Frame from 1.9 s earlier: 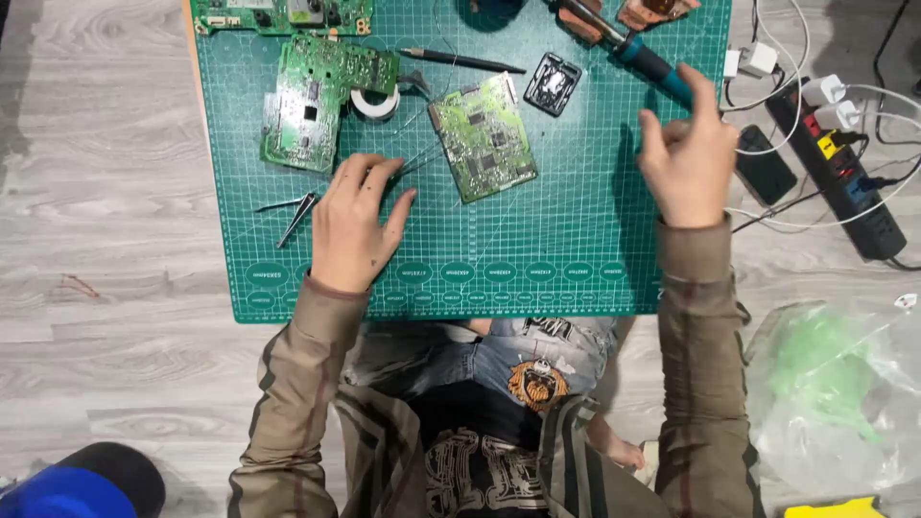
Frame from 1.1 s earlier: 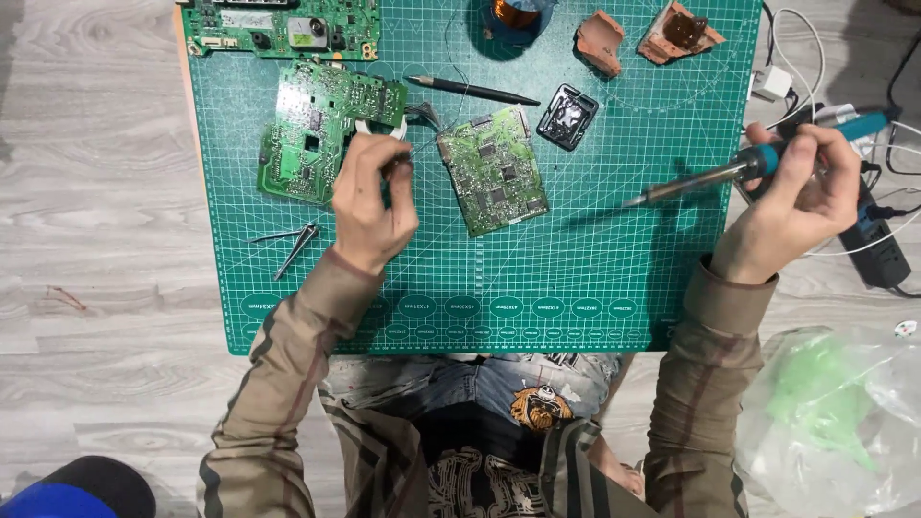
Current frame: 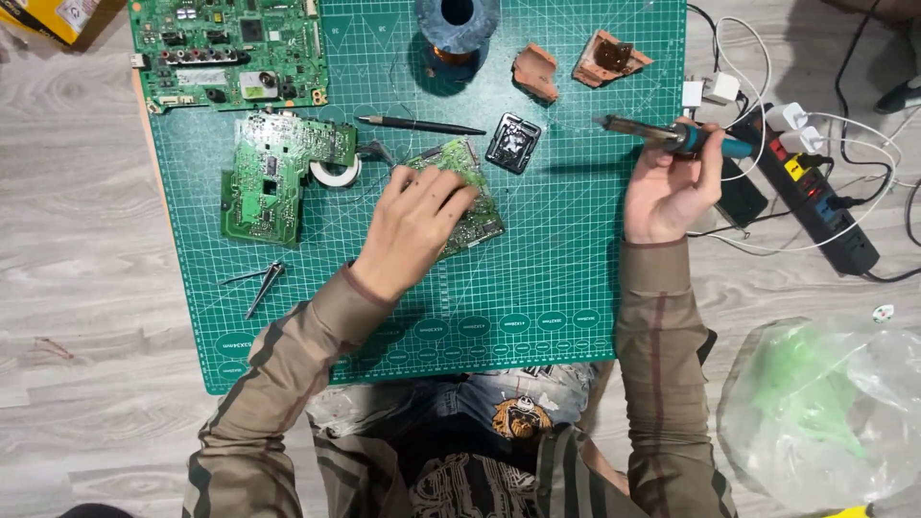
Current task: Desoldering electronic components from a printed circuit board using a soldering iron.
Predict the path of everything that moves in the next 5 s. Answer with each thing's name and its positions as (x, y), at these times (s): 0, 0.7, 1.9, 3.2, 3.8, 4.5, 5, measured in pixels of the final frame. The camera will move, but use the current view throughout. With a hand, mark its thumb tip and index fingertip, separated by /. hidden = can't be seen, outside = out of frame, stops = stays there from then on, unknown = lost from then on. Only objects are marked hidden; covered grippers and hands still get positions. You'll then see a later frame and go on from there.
teal-handled soldering iron: (685, 138) (675, 141) (674, 141) (542, 189) (525, 190) (525, 191) (566, 177)
black curved tweezers: hidden (491, 193) hidden (340, 158) (346, 158) stops
small rectangular green circuit board: (455, 197) (450, 198) (445, 203) (436, 198) stops
left hand: (472, 188)/(473, 190) (486, 181)/(479, 190) (391, 172)/(394, 162) (338, 162)/(353, 144) (348, 164)/(348, 145) stops
right hand: (728, 138)/(714, 128) (716, 136)/(700, 131) (716, 141)/(698, 142) (570, 176)/(559, 177) (541, 185)/(546, 178) (542, 183)/(546, 178) (594, 157)/(589, 163)

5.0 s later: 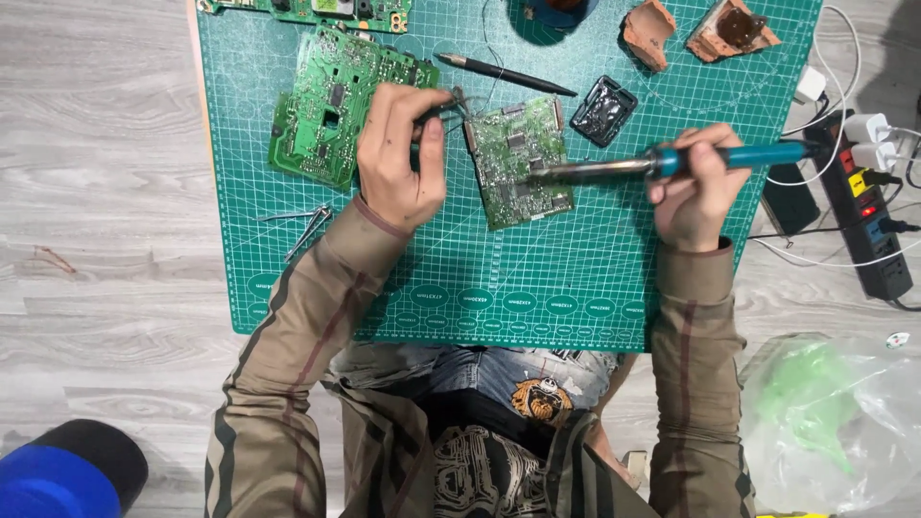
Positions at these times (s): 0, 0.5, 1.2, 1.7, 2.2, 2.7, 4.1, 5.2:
teal-handled soldering iron: (666, 163) (682, 148) (696, 149) (680, 163) (684, 162) (677, 165) (673, 186) (671, 180)
black curved tweezers: (443, 109) (449, 115) (453, 121) (454, 138) (456, 153) (454, 156) hidden (463, 139)
left hand: (436, 116)/(445, 92) (458, 116)/(459, 97) (435, 112)/(454, 100) (482, 143)/(488, 132) (451, 153)/(453, 144) (440, 159)/(442, 150) (484, 187)/(492, 179) (456, 142)/(465, 124)
right hand: (700, 145)/(689, 150) (720, 132)/(710, 140) (737, 133)/(721, 141) (723, 141)/(707, 152) (737, 138)/(721, 156) (725, 140)/(712, 157) (717, 154)/(707, 171) (724, 157)/(703, 170)

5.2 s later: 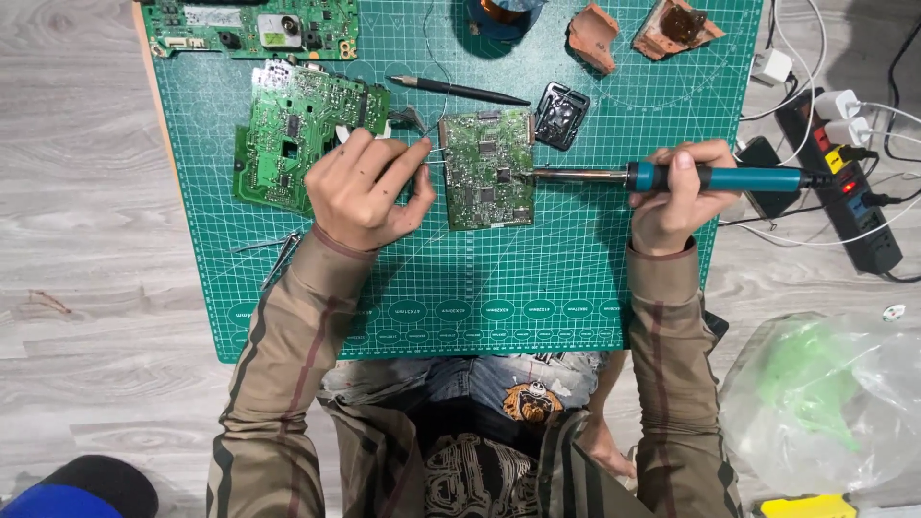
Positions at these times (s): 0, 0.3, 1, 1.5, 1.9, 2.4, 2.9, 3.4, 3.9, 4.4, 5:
teal-handled soldering iron: (643, 177) (643, 176) (639, 166) (641, 157) (633, 153) (624, 149) stops
black curved tweezers: (427, 157) (430, 171) (431, 155) (428, 144) (432, 140) (433, 140) (433, 138) (473, 128) (484, 118) (475, 130) (479, 129)
left hand: (420, 160)/(429, 141) (428, 172)/(432, 164) (424, 157)/(432, 147) (413, 147)/(422, 130) (414, 145)/(427, 131) (417, 147)/(426, 134) (418, 148)/(426, 134) (457, 118)/(470, 115) (453, 115)/(472, 105) (433, 120)/(469, 119) (433, 122)/(470, 119)
right hand: (692, 151)/(674, 165) (693, 150)/(677, 166) (682, 144)/(666, 156) (686, 142)/(670, 147) (681, 146)/(653, 148) (670, 143)/(646, 143) (666, 146)/(645, 144) (671, 143)/(648, 141) (664, 143)/(653, 137) (668, 145)/(643, 145) (668, 142)/(645, 142)

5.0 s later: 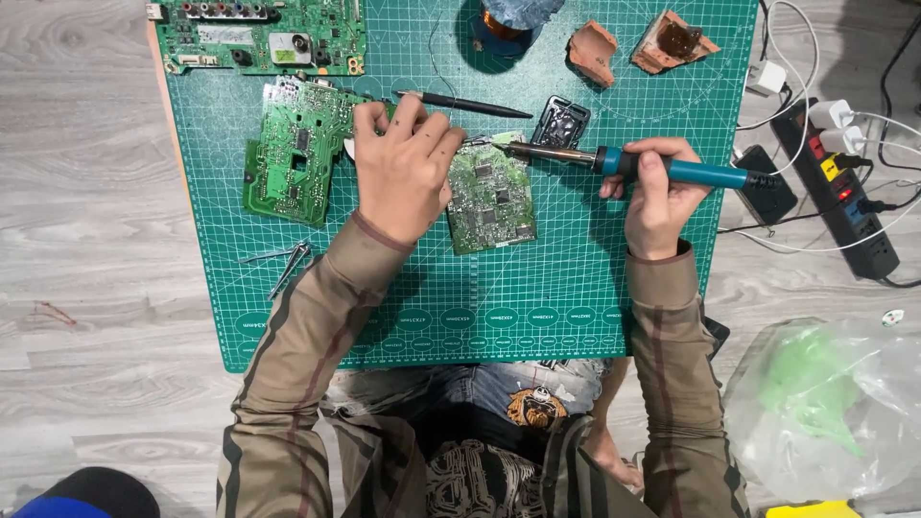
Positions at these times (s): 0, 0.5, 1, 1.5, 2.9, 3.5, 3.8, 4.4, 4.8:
teal-handled soldering iron: (610, 161) (613, 162) (640, 171) (645, 172) (662, 167) (656, 179) (656, 180) (655, 180) (637, 191)
left hand: (426, 135)/(461, 132) (445, 126)/(462, 133) (461, 123)/(467, 137) (440, 129)/(475, 139) (457, 132)/(466, 116) (477, 203)/(462, 207) (478, 212)/(462, 207) (474, 219)/(465, 215) (453, 199)/(446, 196)
right hand: (650, 152)/(629, 152) (652, 152)/(631, 152) (696, 159)/(669, 161) (706, 152)/(678, 160) (720, 148)/(702, 155) (723, 140)/(701, 161) (726, 139)/(703, 163) (723, 139)/(700, 165) (694, 149)/(672, 172)

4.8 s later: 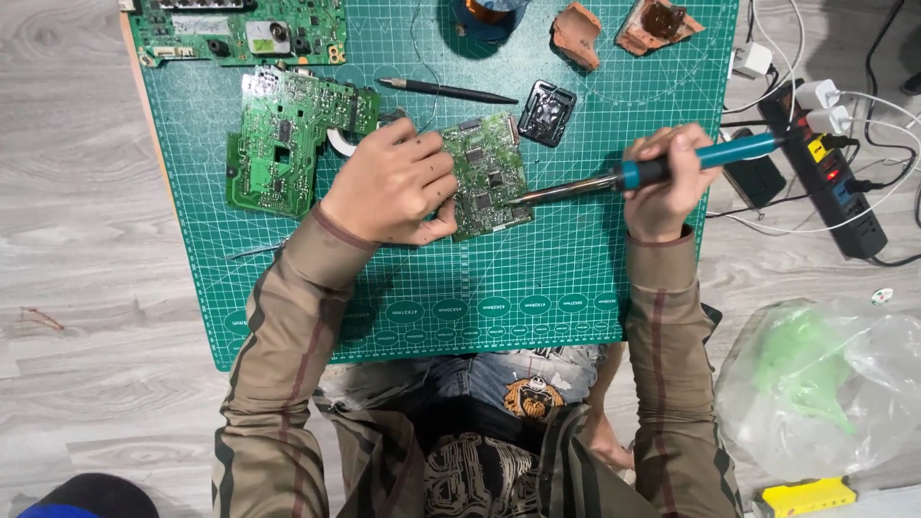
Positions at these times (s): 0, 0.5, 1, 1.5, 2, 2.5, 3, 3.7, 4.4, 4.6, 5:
teal-handled soldering iron: (630, 176) (595, 181) (596, 274) (611, 288) (598, 294) (574, 298) (555, 306) (543, 301) stops
left hand: (444, 189)/(437, 186) (446, 189)/(435, 186) (451, 208)/(442, 209) (425, 219)/(424, 207) (432, 218)/(446, 201) (433, 220)/(444, 209) (441, 219)/(457, 205) stops
right hand: (687, 131)/(665, 155) (637, 149)/(616, 164) (603, 303)/(598, 283) (618, 320)/(607, 308) (599, 321)/(591, 306) (587, 328)/(574, 313) (558, 340)/(549, 321) (549, 330)/(535, 317) stops

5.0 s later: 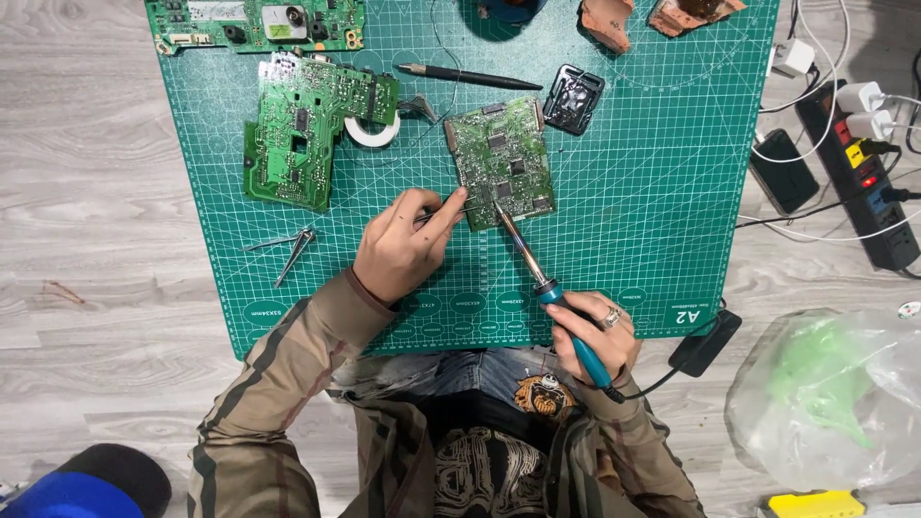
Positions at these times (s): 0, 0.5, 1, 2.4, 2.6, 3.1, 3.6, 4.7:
teal-handled soldering iron: (550, 294) (548, 292) (644, 257) (591, 148) (591, 147) (596, 146) (598, 136) (594, 158)
black curved tweezers: (432, 214) (431, 210) (397, 204) (402, 101) (402, 102) (403, 100) (406, 99) (418, 99)
left hand: (454, 206)/(466, 187) (452, 203)/(464, 186) (422, 181)/(426, 163) (415, 95)/(412, 74) (414, 97)/(412, 76) (414, 99)/(412, 78) stops
right hand: (554, 325)/(544, 308) (554, 323)/(544, 305) (661, 272)/(664, 263) (631, 144)/(617, 132) (630, 145)/(620, 131) (635, 142)/(622, 130) (635, 139)/(627, 120) (635, 138)/(620, 139)

